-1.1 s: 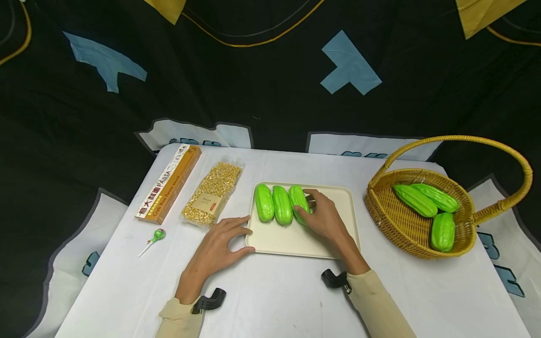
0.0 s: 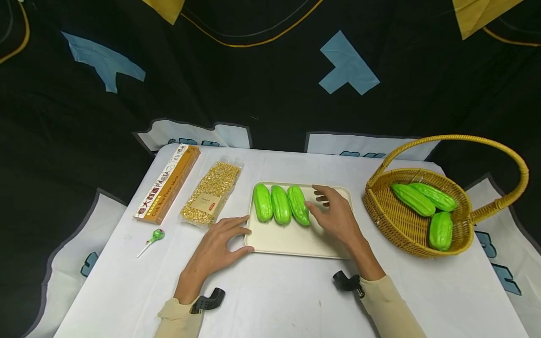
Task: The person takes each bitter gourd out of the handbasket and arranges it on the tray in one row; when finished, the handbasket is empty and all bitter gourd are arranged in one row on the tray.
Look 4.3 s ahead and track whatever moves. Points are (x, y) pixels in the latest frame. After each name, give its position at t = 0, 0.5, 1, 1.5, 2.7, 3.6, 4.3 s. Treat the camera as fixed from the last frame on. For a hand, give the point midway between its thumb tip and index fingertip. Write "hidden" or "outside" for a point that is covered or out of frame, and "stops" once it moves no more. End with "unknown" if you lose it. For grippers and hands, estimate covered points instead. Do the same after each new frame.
right hand: (303, 195) (321, 194) (342, 193) (364, 190) (406, 193) (404, 194) (402, 197)

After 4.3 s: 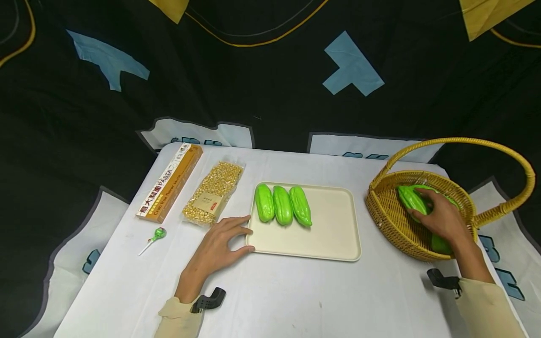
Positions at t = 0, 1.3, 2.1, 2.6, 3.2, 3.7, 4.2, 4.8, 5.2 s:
green bitter gourd: (413, 202) (410, 200) (403, 205) (394, 205) (378, 203) (359, 203) (343, 206) (332, 211) (323, 210)
right hand: (405, 199) (401, 199) (395, 204) (386, 205) (370, 202) (354, 202) (337, 205) (325, 208) (316, 207)

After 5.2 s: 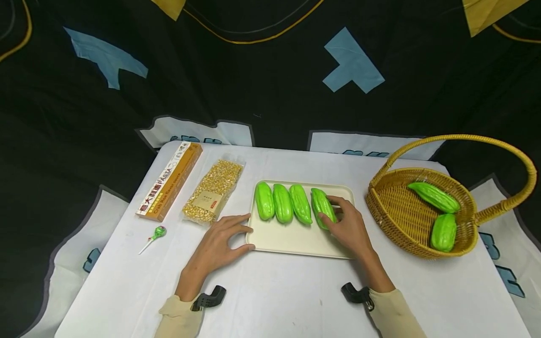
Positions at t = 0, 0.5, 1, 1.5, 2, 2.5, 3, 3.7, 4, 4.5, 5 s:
right hand: (316, 205) (312, 203) (312, 203) (320, 201) (334, 200) (350, 197) (368, 198) (387, 198) (397, 195) (411, 189) (417, 187)

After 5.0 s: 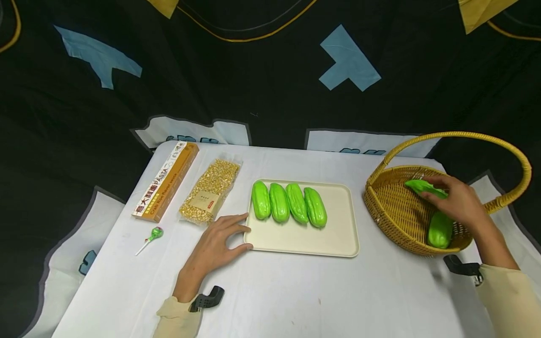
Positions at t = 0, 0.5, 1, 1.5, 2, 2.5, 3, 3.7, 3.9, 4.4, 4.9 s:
green bitter gourd: (429, 192) (429, 193) (428, 192) (427, 195) (424, 195) (419, 195) (413, 192) (408, 196) (404, 197) (389, 201) (372, 202)
right hand: (414, 185) (417, 184) (419, 187) (419, 191) (415, 192) (408, 190) (403, 190) (400, 195) (396, 197) (382, 201) (365, 202)

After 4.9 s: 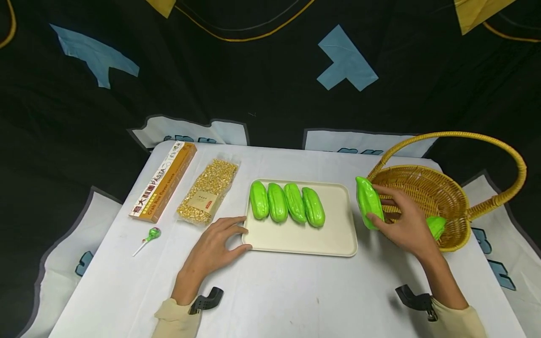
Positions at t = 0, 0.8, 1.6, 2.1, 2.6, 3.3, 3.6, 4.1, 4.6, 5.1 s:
green bitter gourd: (369, 202) (346, 208) (336, 208) (333, 208) stops
right hand: (363, 201) (340, 207) (331, 206) (328, 204) (325, 205) (326, 206) (331, 206) (340, 204) (353, 201) (371, 205)

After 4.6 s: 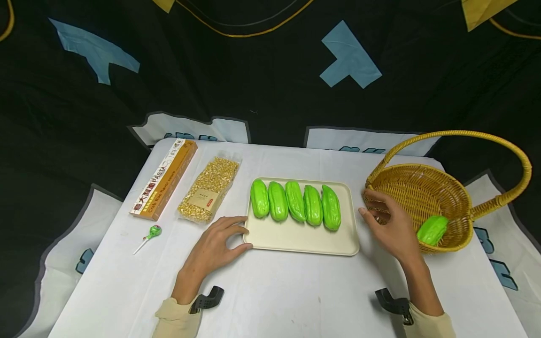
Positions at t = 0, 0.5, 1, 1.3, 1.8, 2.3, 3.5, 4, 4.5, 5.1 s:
green bitter gourd: (432, 230) (432, 230) (432, 230) (432, 230) (432, 230) (432, 230) (424, 225) (422, 224) (418, 223) (422, 219)
right hand: (356, 201) (374, 204) (392, 206) (402, 206) (414, 205) (422, 210) (412, 214) (411, 215) (408, 213) (411, 207)

